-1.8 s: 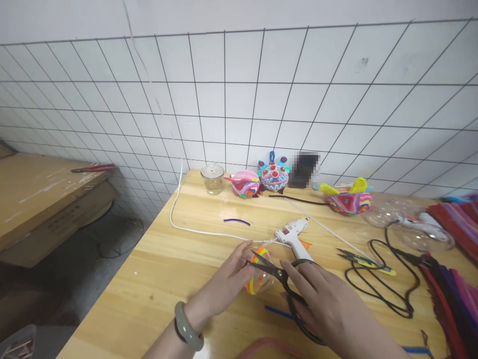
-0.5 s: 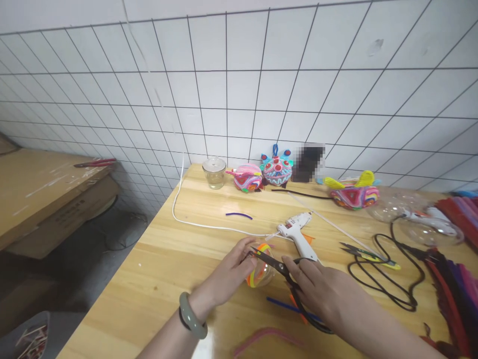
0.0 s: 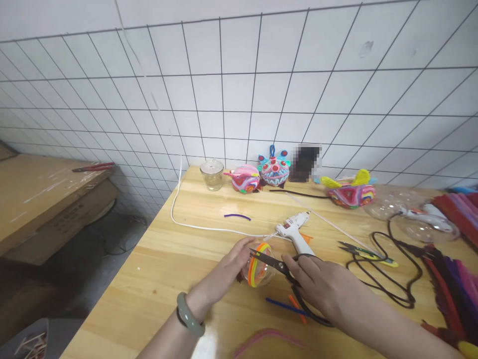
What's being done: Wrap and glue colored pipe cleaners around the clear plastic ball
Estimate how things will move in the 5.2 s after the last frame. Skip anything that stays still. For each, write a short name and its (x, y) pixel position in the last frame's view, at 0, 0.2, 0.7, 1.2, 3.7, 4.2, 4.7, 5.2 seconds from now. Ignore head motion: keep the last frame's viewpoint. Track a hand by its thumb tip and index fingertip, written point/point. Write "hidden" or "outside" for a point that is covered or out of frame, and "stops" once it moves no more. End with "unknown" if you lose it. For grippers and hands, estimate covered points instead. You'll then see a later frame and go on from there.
clear plastic ball with orange and yellow bands: (259, 264) (260, 263) (261, 261) (260, 262) (247, 258) (255, 266) (256, 266) (262, 270)
large black scissors: (285, 267) (285, 266) (286, 263) (284, 264) hidden (295, 350) stops
left hand: (250, 248)/(260, 240) (250, 245)/(260, 239) (249, 245)/(256, 235) (248, 247)/(257, 239) (232, 238)/(255, 240) (242, 242)/(260, 245) (244, 244)/(257, 243) (260, 265)/(265, 245)

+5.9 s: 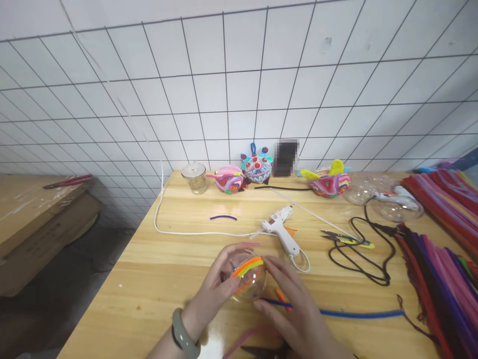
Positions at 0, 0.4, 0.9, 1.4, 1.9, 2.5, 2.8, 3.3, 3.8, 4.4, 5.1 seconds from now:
clear plastic ball with orange and yellow bands: (246, 275) (249, 275) (246, 272) (246, 265) (224, 240) (235, 253) (248, 275) (252, 302) (251, 309) (249, 303) (248, 284)
long blue pipe cleaner: (331, 313) (331, 313) (331, 313) (331, 313) (331, 313) (329, 299) (332, 299) (325, 296) (323, 296) (319, 292) (325, 292)
left hand: (246, 275)/(251, 250) (245, 285)/(250, 250) (247, 286)/(249, 247) (248, 282)/(250, 246) (214, 237)/(214, 226) (224, 241)/(230, 237) (241, 253)/(251, 251) (248, 263)/(265, 279) (250, 271)/(271, 281) (259, 308)/(262, 276) (254, 302)/(254, 260)
right hand: (260, 296)/(260, 263) (263, 296)/(263, 263) (266, 289)/(264, 255) (266, 288)/(261, 254) (280, 270)/(276, 273) (273, 281)/(268, 289) (276, 291)/(266, 289) (268, 312)/(257, 291) (276, 301)/(257, 292) (273, 302)/(259, 293) (273, 289)/(265, 288)

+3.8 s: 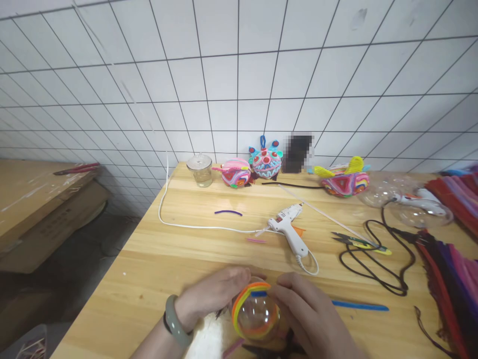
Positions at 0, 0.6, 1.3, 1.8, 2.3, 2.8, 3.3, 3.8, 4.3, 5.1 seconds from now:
clear plastic ball with orange and yellow bands: (255, 310) (252, 303) (252, 284) (253, 280) (254, 281) (255, 281) (254, 278) (254, 278) (255, 287) (241, 255)
long blue pipe cleaner: (334, 303) (330, 299) (337, 299) (345, 311) (349, 312) (350, 313) (348, 313) (351, 317) (357, 323) (277, 278)
left hand: (256, 272)/(277, 282) (264, 310)/(267, 276) (259, 304)/(260, 258) (259, 303)/(260, 256) (256, 303)/(262, 259) (256, 308)/(263, 256) (255, 306)/(260, 250) (253, 306)/(260, 250) (246, 311)/(261, 254) (235, 267)/(240, 231)
right hand: (281, 303)/(262, 293) (280, 306)/(264, 294) (279, 291)/(270, 289) (278, 287)/(272, 288) (277, 285)/(276, 290) (276, 284)/(276, 289) (276, 282)/(277, 292) (275, 282)/(276, 291) (277, 285)/(280, 292) (276, 280)/(283, 292)

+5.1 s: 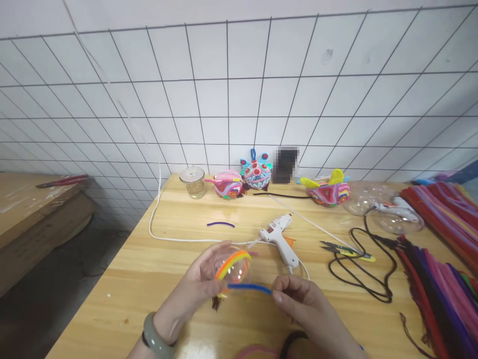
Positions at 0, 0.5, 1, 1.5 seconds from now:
clear plastic ball with orange and yellow bands: (232, 269) (214, 251) (221, 254) (226, 255)
long blue pipe cleaner: (269, 291) (290, 309) stops
white hot glue gun: (276, 231) (274, 234) (285, 234) (296, 246)
left hand: (226, 282)/(232, 244) (209, 245)/(214, 232) (227, 267)/(224, 238) (230, 267)/(220, 237)
right hand: (266, 294)/(275, 306) (281, 250)/(282, 240) (293, 249)/(293, 232) (296, 266)/(289, 249)

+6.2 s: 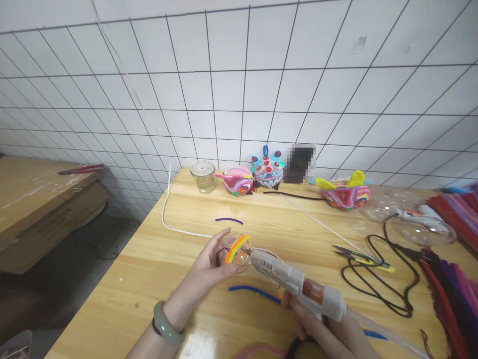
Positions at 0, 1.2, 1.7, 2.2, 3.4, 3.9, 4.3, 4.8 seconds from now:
clear plastic ball with orange and yellow bands: (236, 253) (236, 253) (236, 253) (237, 252) (232, 248) (233, 250) (246, 268) (253, 279)
long blue pipe cleaner: (278, 299) (278, 299) (278, 299) (278, 299) (267, 297) (262, 285) (307, 298) (305, 294)
white hot glue gun: hidden (299, 277) (300, 275) (301, 273) (301, 235) stops
left hand: (240, 263)/(233, 230) (241, 264)/(233, 230) (240, 265)/(233, 230) (239, 264)/(232, 230) (235, 255)/(228, 227) (238, 261)/(230, 229) (251, 287)/(248, 246) (263, 310)/(257, 257)

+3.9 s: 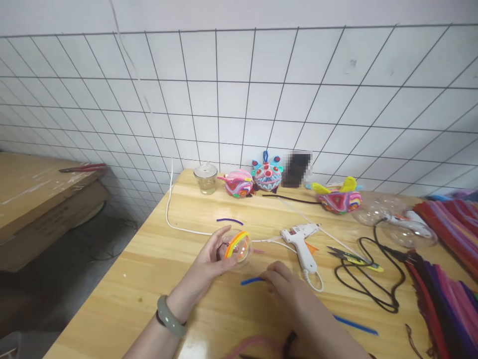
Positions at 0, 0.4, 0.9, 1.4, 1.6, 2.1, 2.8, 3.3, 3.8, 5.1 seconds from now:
clear plastic ball with orange and yellow bands: (235, 247) (248, 263) (254, 274) (252, 275) (251, 276) (251, 277) (251, 276) stops
long blue pipe cleaner: (263, 278) (304, 284) (302, 282) (296, 280) (295, 280) (293, 279) (294, 278) (292, 279) (289, 279) (272, 271)
left hand: (240, 256)/(233, 228) (252, 279)/(249, 243) (264, 300)/(258, 254) (267, 300)/(260, 254) (268, 301)/(261, 254) (268, 298)/(261, 254) (263, 289)/(260, 255) stops
right hand: (274, 284)/(256, 283) (280, 284)/(277, 292) (276, 279)/(277, 293) (274, 280)/(276, 292) (274, 281)/(275, 292) (272, 280)/(273, 292) (272, 279)/(273, 291) (270, 278)/(271, 289) (270, 277)/(271, 286) (269, 274)/(273, 281)

